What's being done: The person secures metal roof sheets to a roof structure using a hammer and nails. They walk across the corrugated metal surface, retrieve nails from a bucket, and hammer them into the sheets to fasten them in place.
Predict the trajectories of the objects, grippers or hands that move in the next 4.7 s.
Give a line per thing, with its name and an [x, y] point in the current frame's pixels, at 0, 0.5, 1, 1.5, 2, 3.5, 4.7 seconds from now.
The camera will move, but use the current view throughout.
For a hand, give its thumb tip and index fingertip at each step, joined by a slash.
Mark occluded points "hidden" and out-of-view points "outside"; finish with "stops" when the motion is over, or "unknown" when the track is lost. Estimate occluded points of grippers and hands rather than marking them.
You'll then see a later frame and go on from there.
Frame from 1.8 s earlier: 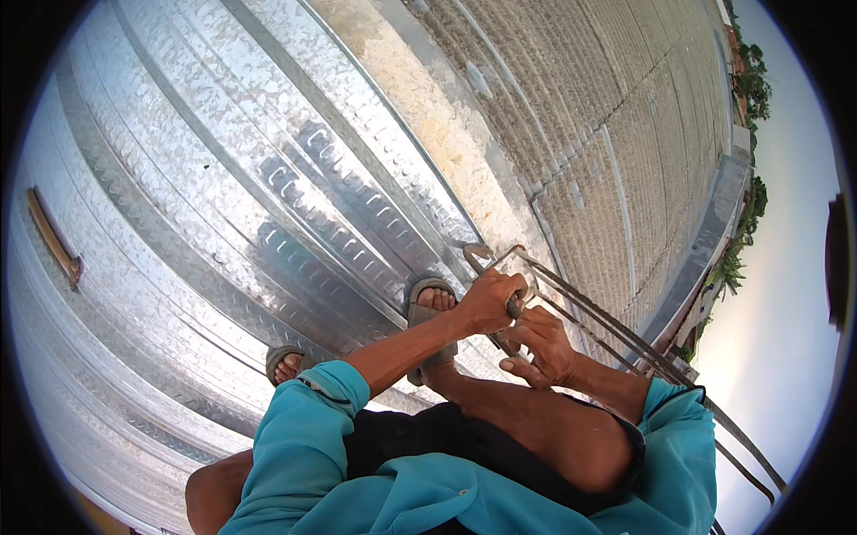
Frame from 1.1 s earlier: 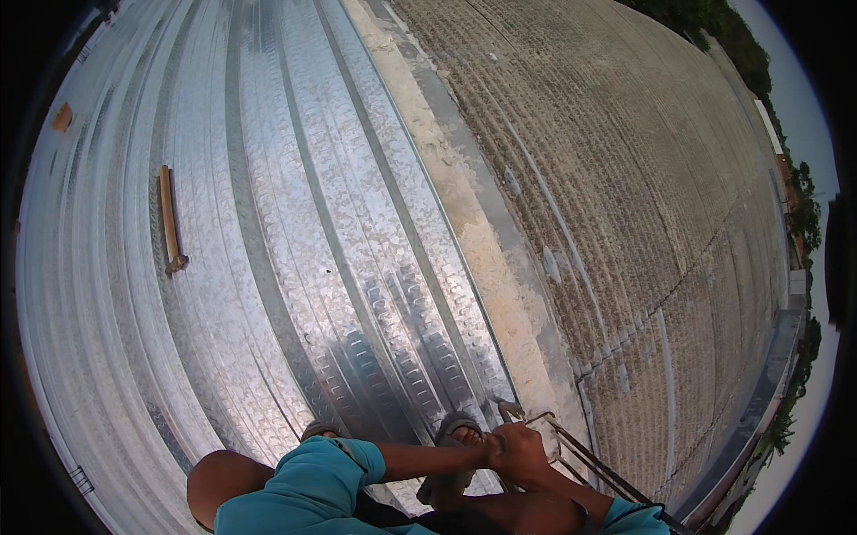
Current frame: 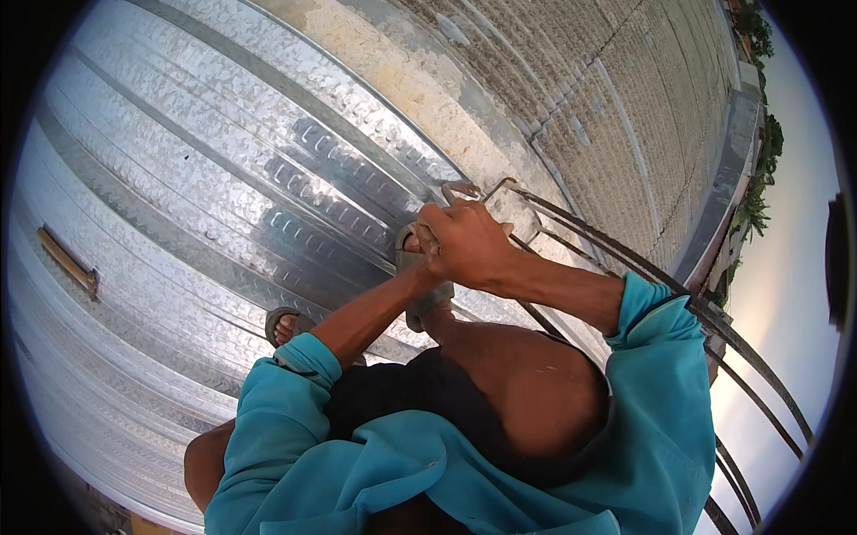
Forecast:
wooden-handled hammer: [70, 263] [70, 263] [70, 263] [70, 263] [70, 263] [73, 284] [147, 189]
hooked steel crowbar: [449, 207] [442, 205] [421, 188] [448, 188] [437, 155] [511, 168] [516, 193]
left hand: [476, 270]/[475, 253] [490, 265]/[487, 248] [498, 232]/[489, 215] [523, 192]/[509, 182] [501, 138]/[493, 128] [96, 287]/[104, 289] [143, 264]/[137, 255]
right hand: [419, 245]/[422, 229] [417, 240]/[422, 221] [412, 194]/[423, 182] [437, 156]/[453, 162] [406, 109]/[423, 115] [546, 127]/[554, 134] [548, 174]/[559, 173]

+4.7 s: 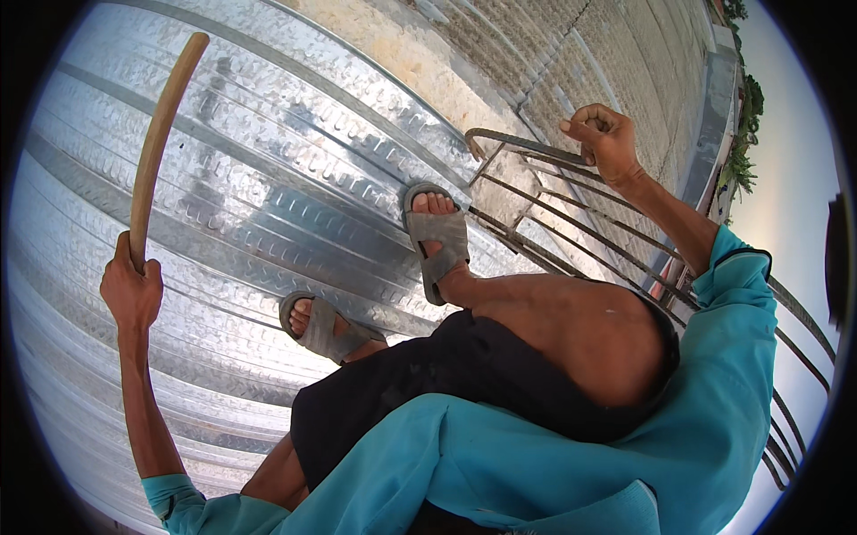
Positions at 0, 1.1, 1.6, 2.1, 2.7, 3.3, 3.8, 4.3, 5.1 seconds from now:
wooden-handled hammer: [147, 167] [409, 190] [413, 189] stops
hooked steel crowbar: [533, 147] [537, 157] [544, 158] [531, 142] [533, 130] [533, 128] [536, 151] [528, 148] [520, 139]
left hand: [144, 253]/[137, 245] [388, 227]/[377, 222] [394, 234]/[388, 232] [378, 229]/[370, 222] [385, 221]/[367, 220] [386, 219]/[365, 213] [395, 223]/[377, 221] [396, 217]/[380, 214] [396, 227]/[387, 225]
right hand: [562, 126]/[572, 126] [588, 161]/[593, 158] [600, 161]/[606, 162] [556, 131]/[565, 132] [543, 105]/[552, 108] [528, 83]/[535, 91] [578, 139]/[587, 147] [557, 124]/[573, 137] [552, 113]/[570, 118]

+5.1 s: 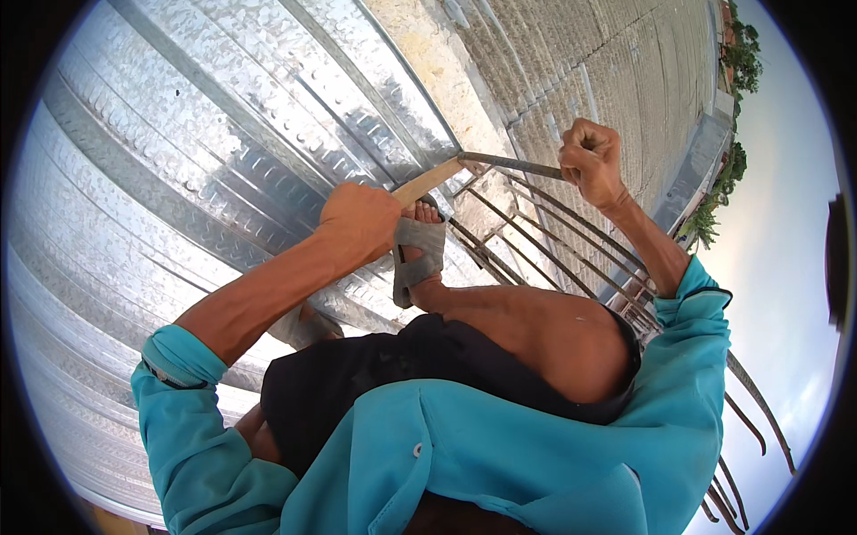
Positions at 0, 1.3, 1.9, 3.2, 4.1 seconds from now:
wooden-handled hammer: [408, 193] [398, 187] hidden [116, 100] [101, 118]
hooked steel crowbar: [522, 166] [580, 167] [251, 82] [206, 170] [198, 188]
left hand: [379, 226]/[369, 222] [371, 217]/[349, 212] [202, 109]/[206, 79] [206, 144]/[196, 145] [189, 161]/[175, 161]
right hand: [560, 149]/[576, 159] [590, 114]/[601, 129] [340, 49]/[391, 80] [466, 163]/[470, 159] [494, 87]/[508, 96]

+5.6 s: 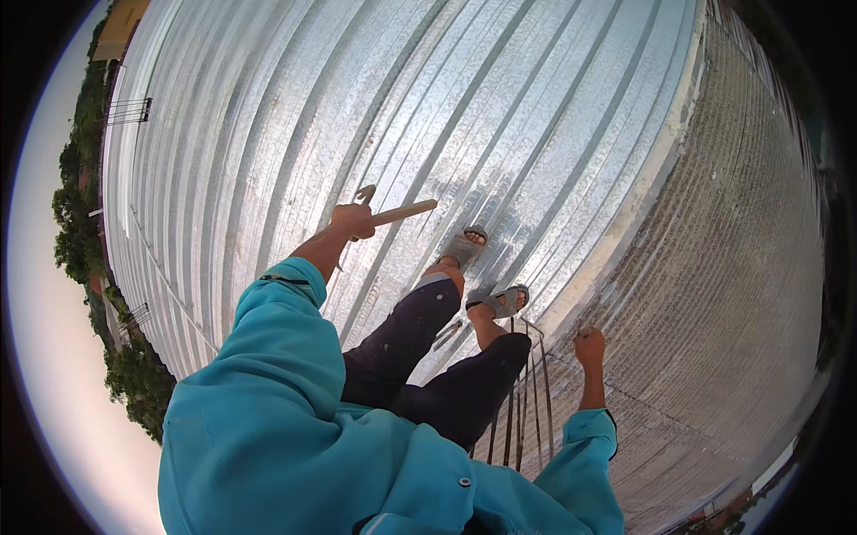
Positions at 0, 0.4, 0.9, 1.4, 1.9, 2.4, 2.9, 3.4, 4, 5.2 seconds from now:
wooden-handled hammer: [388, 217] [332, 276] [348, 242] [295, 276] [265, 270] [236, 219] [234, 223] [230, 188] [225, 136] [228, 45]
hooked steel crowbar: [351, 225] [296, 295] [305, 266] [267, 295] [242, 280] [220, 241] [217, 235] [215, 209] [201, 161] [209, 61]
small metal nail: hidden hidden hidden hidden hidden hidden [441, 262] [383, 36] [366, 36] outside
left hand: [363, 225]/[361, 228] [307, 302]/[308, 300] [314, 277]/[314, 269] [275, 302]/[276, 299] [256, 293]/[231, 252] [225, 252]/[230, 251] [221, 248]/[227, 247] [221, 213]/[227, 214] [202, 158]/[208, 160] [219, 56]/[221, 61]
right hand: [576, 338]/[580, 334] [551, 351]/[576, 323] [563, 388]/[589, 369] [513, 398]/[533, 382] [483, 383]/[487, 385] [402, 237]/[413, 240] [430, 284]/[442, 281] [374, 50]/[390, 56] [359, 48]/[375, 52] outside

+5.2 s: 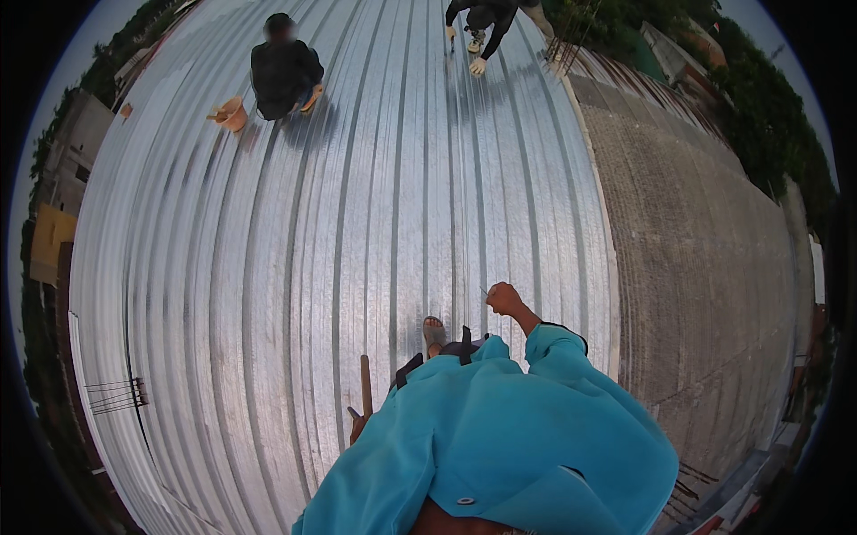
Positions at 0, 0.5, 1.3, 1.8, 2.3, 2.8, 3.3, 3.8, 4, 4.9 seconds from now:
wooden-handled hammer: [367, 399] [347, 360] [294, 265] [296, 290] [292, 257] [289, 206] [260, 198] [227, 241] [234, 268] [194, 252]
hooked steel crowbar: [356, 417] [335, 378] [284, 291] [281, 306] [278, 273] [277, 226] [246, 218] [217, 263] [226, 289] [194, 264]
small metal nail: [485, 294] [479, 279] [404, 205] [438, 231] [424, 176] [411, 128] [387, 176] [326, 145] hidden hidden
left hand: [370, 413]/[369, 414] [353, 381]/[352, 385] [291, 292]/[293, 294] [291, 306]/[293, 310] [292, 277]/[293, 282] [281, 229]/[281, 232] [255, 213]/[255, 218] [229, 252]/[231, 257] [237, 283]/[239, 288] [200, 253]/[203, 258]
right hand: [488, 304]/[492, 304] [489, 294]/[488, 288] [404, 214]/[410, 214] [444, 248]/[443, 241] [392, 180]/[397, 180] [407, 136]/[412, 135] [389, 187]/[392, 182] [332, 146]/[335, 146] [302, 144]/[307, 144] [206, 100]/[207, 98]

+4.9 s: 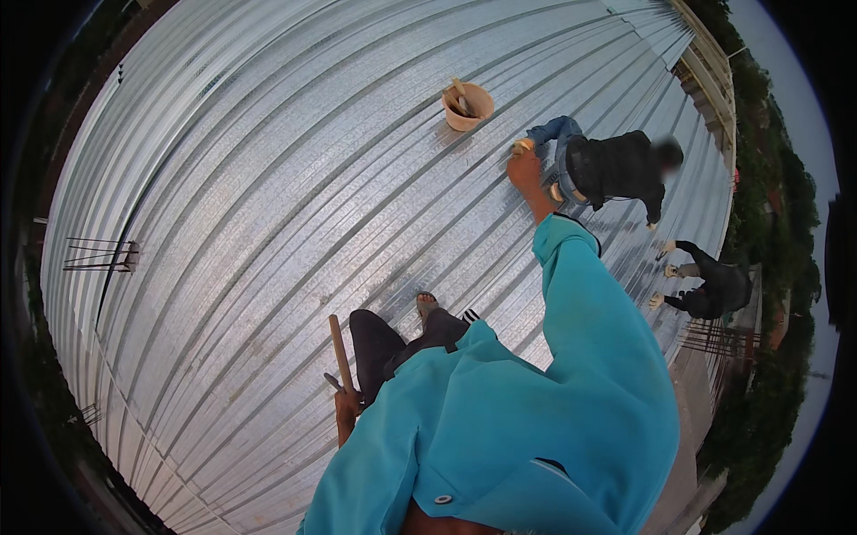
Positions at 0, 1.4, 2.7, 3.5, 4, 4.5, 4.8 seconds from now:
wooden-handled hammer: [343, 364] [241, 254] [160, 277] [110, 328] [127, 385] [169, 463] [181, 485]
hooked steel crowbar: [340, 391] [246, 279] [168, 283] [114, 345] [151, 395] [195, 389] [206, 431]
left hand: [357, 390]/[355, 391] [246, 269]/[252, 274] [164, 275]/[170, 277] [115, 333]/[117, 334] [142, 402]/[152, 398] [197, 396]/[198, 394] [206, 434]/[209, 432]
right hand: [516, 161]/[516, 154] [343, 109]/[345, 112] [148, 166]/[151, 164] [111, 321]/[111, 327] [126, 383]/[128, 385] [163, 459]/[164, 460] [176, 481]/[174, 480]

